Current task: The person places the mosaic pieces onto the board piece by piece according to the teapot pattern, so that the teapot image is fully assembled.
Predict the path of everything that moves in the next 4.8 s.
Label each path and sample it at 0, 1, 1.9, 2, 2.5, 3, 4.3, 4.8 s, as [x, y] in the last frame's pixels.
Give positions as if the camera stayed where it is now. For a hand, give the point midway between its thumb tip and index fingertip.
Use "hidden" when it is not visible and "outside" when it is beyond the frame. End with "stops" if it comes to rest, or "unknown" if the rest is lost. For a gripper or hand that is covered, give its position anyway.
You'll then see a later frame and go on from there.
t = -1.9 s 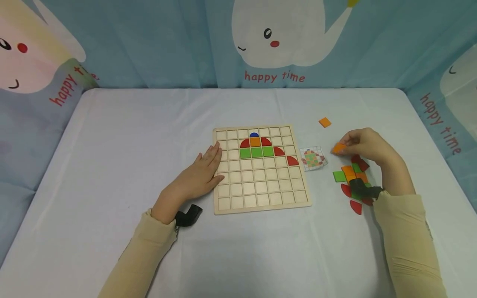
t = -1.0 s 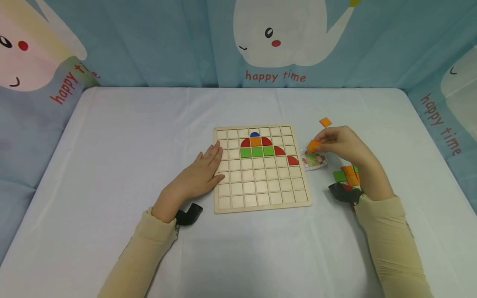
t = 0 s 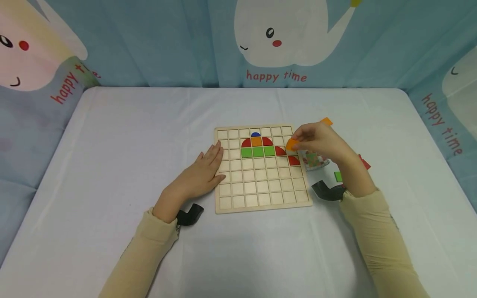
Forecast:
orange square tile: [291, 145] [259, 155] [248, 162] stops
right hand: [290, 145] [256, 154] [245, 161] [245, 161] [245, 162] [244, 161] [267, 145] [292, 135]

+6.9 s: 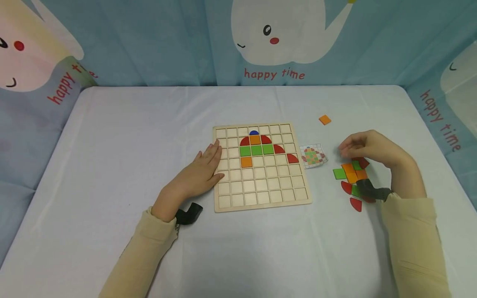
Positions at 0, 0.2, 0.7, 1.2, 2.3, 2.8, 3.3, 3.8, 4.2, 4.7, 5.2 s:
green square tile: [339, 174] [339, 174] [339, 176] [339, 176] [342, 169] [343, 162] [328, 154] [302, 152] [281, 153] [261, 156] [258, 161]
right hand: [339, 152] [337, 160] [335, 177] [336, 179] [341, 172] [342, 164] [326, 156] [299, 154] [276, 154] [257, 156] [255, 158]

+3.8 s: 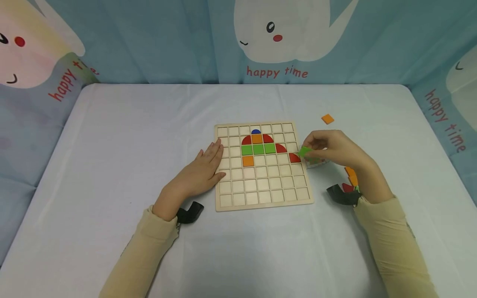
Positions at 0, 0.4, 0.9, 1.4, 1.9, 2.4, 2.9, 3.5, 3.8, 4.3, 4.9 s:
green square tile: [304, 151] [283, 152] [263, 156] [260, 160] stops
right hand: [302, 154] [278, 154] [259, 155] [257, 158] [257, 156] [258, 155] [281, 147] [331, 152] [348, 158] [370, 171] [364, 176]

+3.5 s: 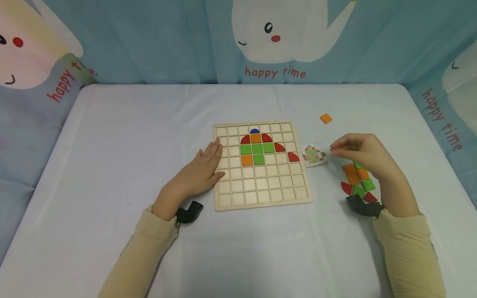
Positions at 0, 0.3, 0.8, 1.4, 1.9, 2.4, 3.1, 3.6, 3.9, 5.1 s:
orange square tile: [363, 174] [363, 174] [363, 174] [364, 174] [363, 174] [361, 176] [360, 176] [360, 174] [359, 169] [331, 153]
right hand: [329, 151] [346, 156] [368, 170] [362, 175] [362, 176] [357, 177] [356, 178] [360, 173] [359, 167] [332, 152]

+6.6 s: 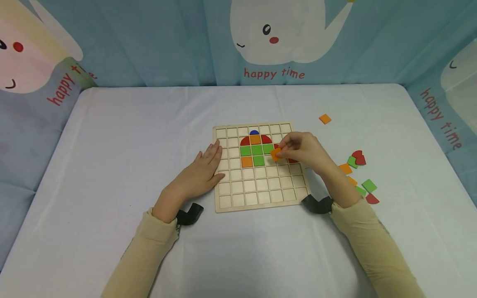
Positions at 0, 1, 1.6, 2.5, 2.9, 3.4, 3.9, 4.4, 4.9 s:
right hand: [276, 151] [274, 155] [272, 159] [302, 156] [334, 157] [347, 166] [350, 165] stops

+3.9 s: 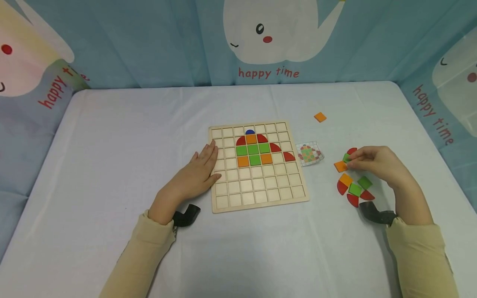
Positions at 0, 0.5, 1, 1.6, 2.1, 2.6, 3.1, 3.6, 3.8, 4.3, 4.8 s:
green square tile: [347, 157] [348, 158] [348, 158] [347, 158] [345, 158] [344, 152] [329, 146] [309, 144] [301, 144] [277, 151] [259, 158]
right hand: [345, 163] [349, 158] [347, 160] [345, 160] [344, 160] [343, 152] [329, 146] [309, 144] [301, 144] [275, 151] [258, 158]

